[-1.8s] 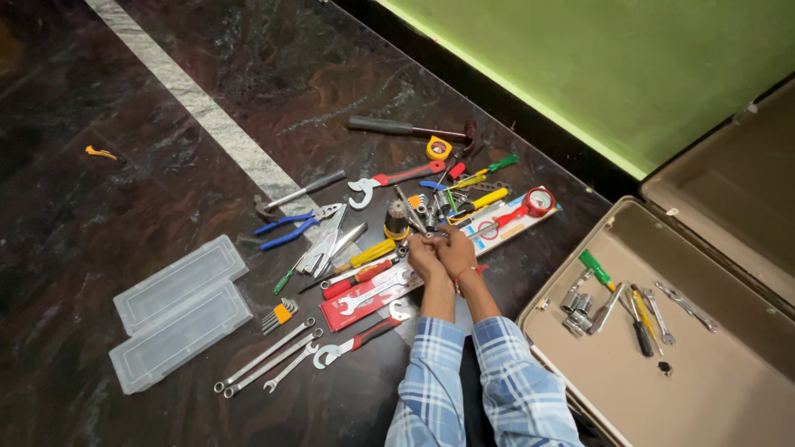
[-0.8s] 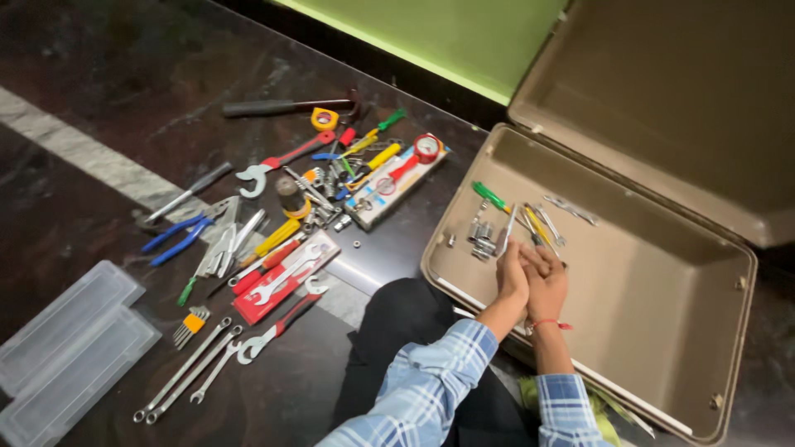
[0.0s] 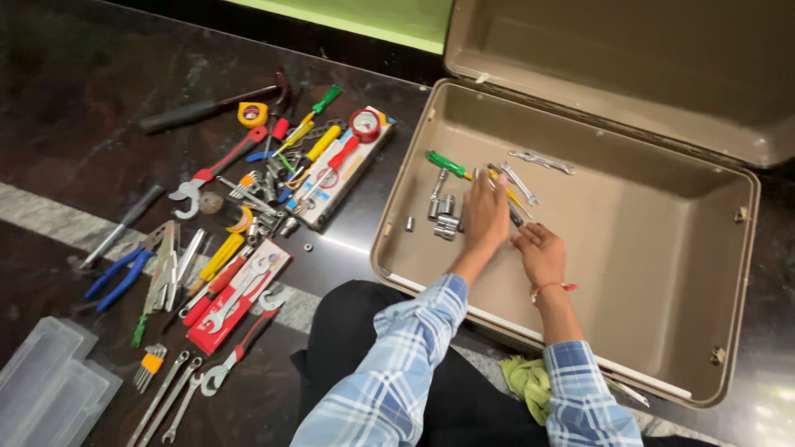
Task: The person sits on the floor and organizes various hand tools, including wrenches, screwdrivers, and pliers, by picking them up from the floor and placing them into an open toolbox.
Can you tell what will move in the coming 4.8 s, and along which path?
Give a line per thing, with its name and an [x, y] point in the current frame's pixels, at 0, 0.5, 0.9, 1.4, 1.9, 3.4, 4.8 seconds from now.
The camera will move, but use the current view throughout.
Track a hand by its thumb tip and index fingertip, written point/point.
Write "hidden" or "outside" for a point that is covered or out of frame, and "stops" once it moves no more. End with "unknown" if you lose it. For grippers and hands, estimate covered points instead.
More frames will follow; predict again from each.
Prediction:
black-handled screwdriver: [512, 211] [520, 211] [518, 217] [519, 217] [515, 232] [325, 216] [262, 216]
left hand: [501, 181]/[484, 171] [495, 168]/[482, 159] [510, 175]/[493, 178] [490, 203]/[485, 183] [481, 217]/[485, 216] [303, 206]/[290, 195] [318, 190]/[327, 182]
right hand: [518, 238]/[526, 224] [520, 241]/[534, 227] [519, 240]/[541, 225] [513, 242]/[544, 221] [511, 248]/[544, 222] [332, 235]/[335, 226] [315, 196]/[312, 178]

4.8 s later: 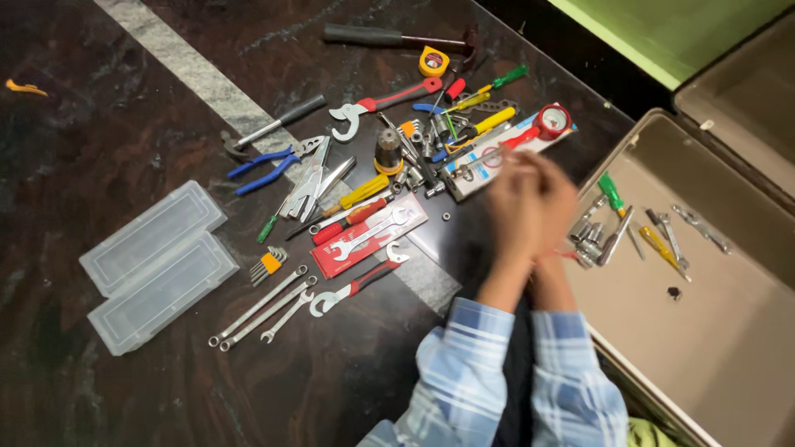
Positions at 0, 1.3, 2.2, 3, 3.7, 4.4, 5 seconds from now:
chunky chrome socket: [585, 260] hidden [609, 228] [461, 172] [446, 203] hidden hidden
left hand: [528, 170]/[531, 164] [592, 270]/[580, 244] [591, 202]/[593, 194] [447, 161]/[436, 154] [444, 180]/[425, 181] [616, 234]/[614, 218] [570, 247]/[571, 243]
right hand: [518, 174]/[521, 154] [597, 278]/[598, 262] [617, 247]/[628, 224] [478, 183]/[476, 169] [450, 210]/[443, 200] [596, 267]/[603, 250] [586, 280]/[585, 256]

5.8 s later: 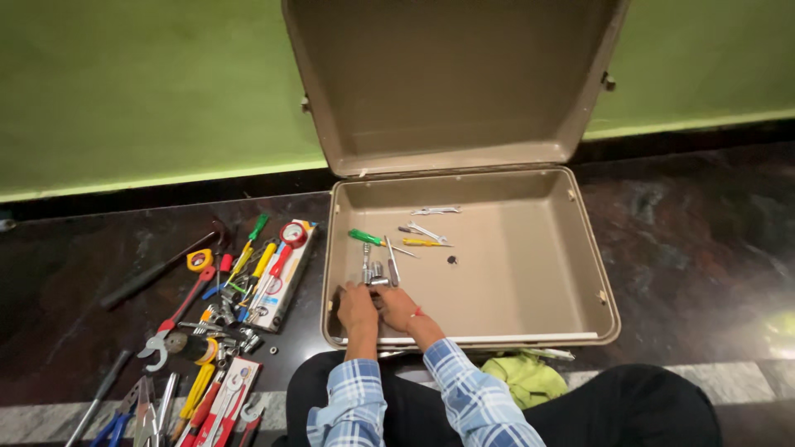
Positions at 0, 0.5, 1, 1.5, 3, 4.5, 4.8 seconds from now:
small chrome socket: hidden hidden hidden [349, 278] [216, 328] hidden hidden
chrome socket: [335, 288] [335, 288] [335, 288] [335, 288] [335, 288] [377, 282] [377, 279]
left hand: [367, 297]/[365, 292] [370, 298]/[364, 293] [373, 294]/[364, 292] [344, 276]/[340, 278] [222, 329]/[211, 324] [373, 288]/[366, 278] [368, 281]/[365, 274]
right hand: [383, 309]/[370, 290] [382, 310]/[368, 291] [383, 302]/[375, 291] [355, 284]/[359, 275] [228, 327]/[212, 316] [390, 295]/[385, 274] [389, 292]/[384, 270]

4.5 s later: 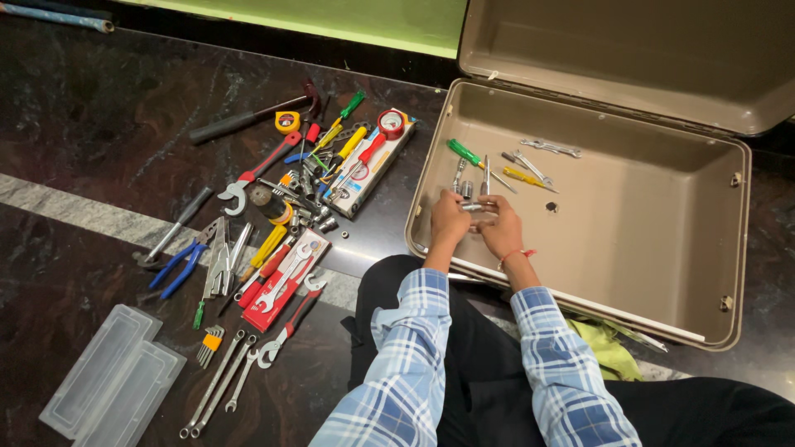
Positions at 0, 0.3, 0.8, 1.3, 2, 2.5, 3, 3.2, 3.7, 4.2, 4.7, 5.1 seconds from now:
chrome socket: [472, 206] [476, 203] [477, 192] [328, 183] [302, 209] hidden hidden hidden hidden hidden hidden hidden
long chrome socket: [448, 189] [448, 189] [448, 189] [448, 189] [448, 189] hidden hidden hidden [479, 201] [480, 199] [480, 195] [483, 193]
left hand: [462, 210]/[458, 197] [463, 202]/[460, 194] [472, 194]/[464, 186] [318, 185]/[301, 191] [313, 214]/[302, 215] [385, 173]/[387, 167] [471, 181]/[467, 169] [463, 189]/[457, 177] [463, 196]/[452, 179] [464, 190]/[459, 180] [467, 190]/[462, 181] [471, 187]/[466, 180]
right hand: [480, 224]/[482, 200] [482, 220]/[484, 196] [484, 195]/[487, 188] [334, 176]/[340, 172] [317, 213]/[308, 202] [402, 177]/[397, 163] [478, 210]/[478, 202] [470, 211]/[472, 201] [482, 211]/[481, 195] [488, 209]/[486, 193] [489, 202]/[487, 191] [491, 196]/[496, 190]

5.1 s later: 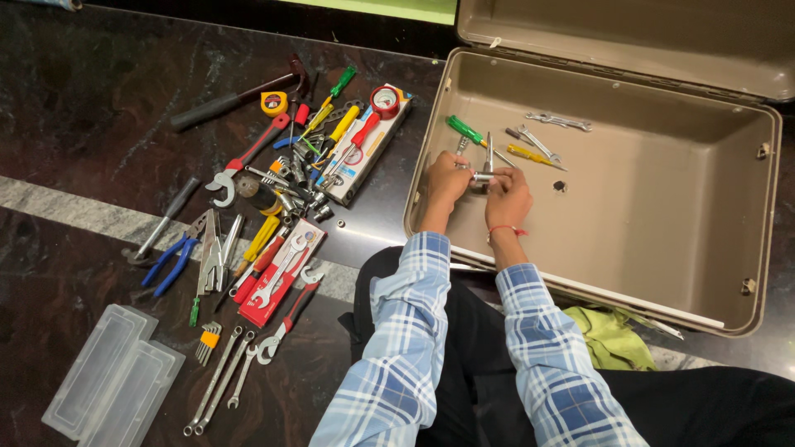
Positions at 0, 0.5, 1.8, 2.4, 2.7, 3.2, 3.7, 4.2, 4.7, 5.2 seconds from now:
long chrome socket: [483, 176] [484, 177] [483, 174] [500, 194] [522, 223] stops
left hand: [471, 171]/[465, 162] [474, 170]/[469, 162] [478, 174]/[469, 161] [495, 191]/[479, 178] [511, 221]/[506, 210] [503, 213]/[502, 203] [508, 216]/[505, 204] [515, 218]/[509, 205] stops
right hand: [493, 180]/[497, 173] [495, 176]/[497, 173] [494, 177]/[495, 170] [500, 210]/[503, 192] [531, 235]/[532, 215] [532, 230]/[533, 215] stops

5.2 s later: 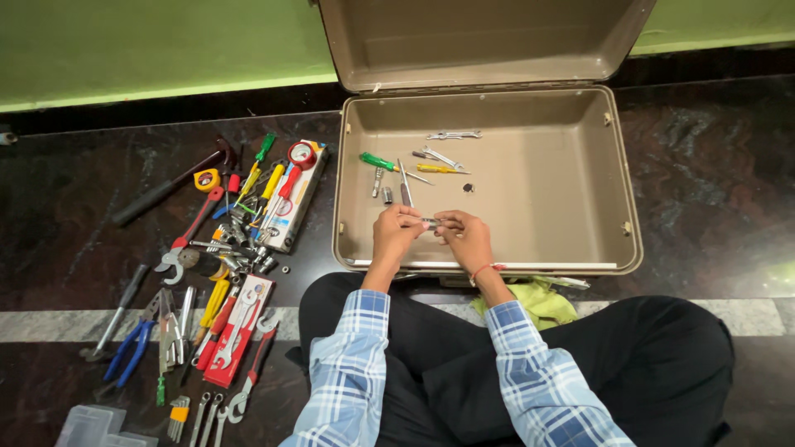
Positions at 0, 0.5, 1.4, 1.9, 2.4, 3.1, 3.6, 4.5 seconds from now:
long chrome socket: [431, 223] [431, 226] [427, 224] [395, 224] [262, 256] hidden hidden hidden
left hand: [426, 225]/[417, 216] [423, 227]/[416, 218] [421, 224]/[407, 217] [389, 222]/[369, 215] [265, 255]/[246, 257] [262, 267]/[276, 258] [279, 268]/[276, 267] [285, 239]/[287, 241]
right hand: [442, 229]/[437, 216] [446, 233]/[437, 222] [435, 226]/[435, 216] [405, 227]/[406, 219] [268, 255]/[277, 248] [249, 280]/[264, 277] [252, 277]/[268, 272] [274, 248]/[276, 228]

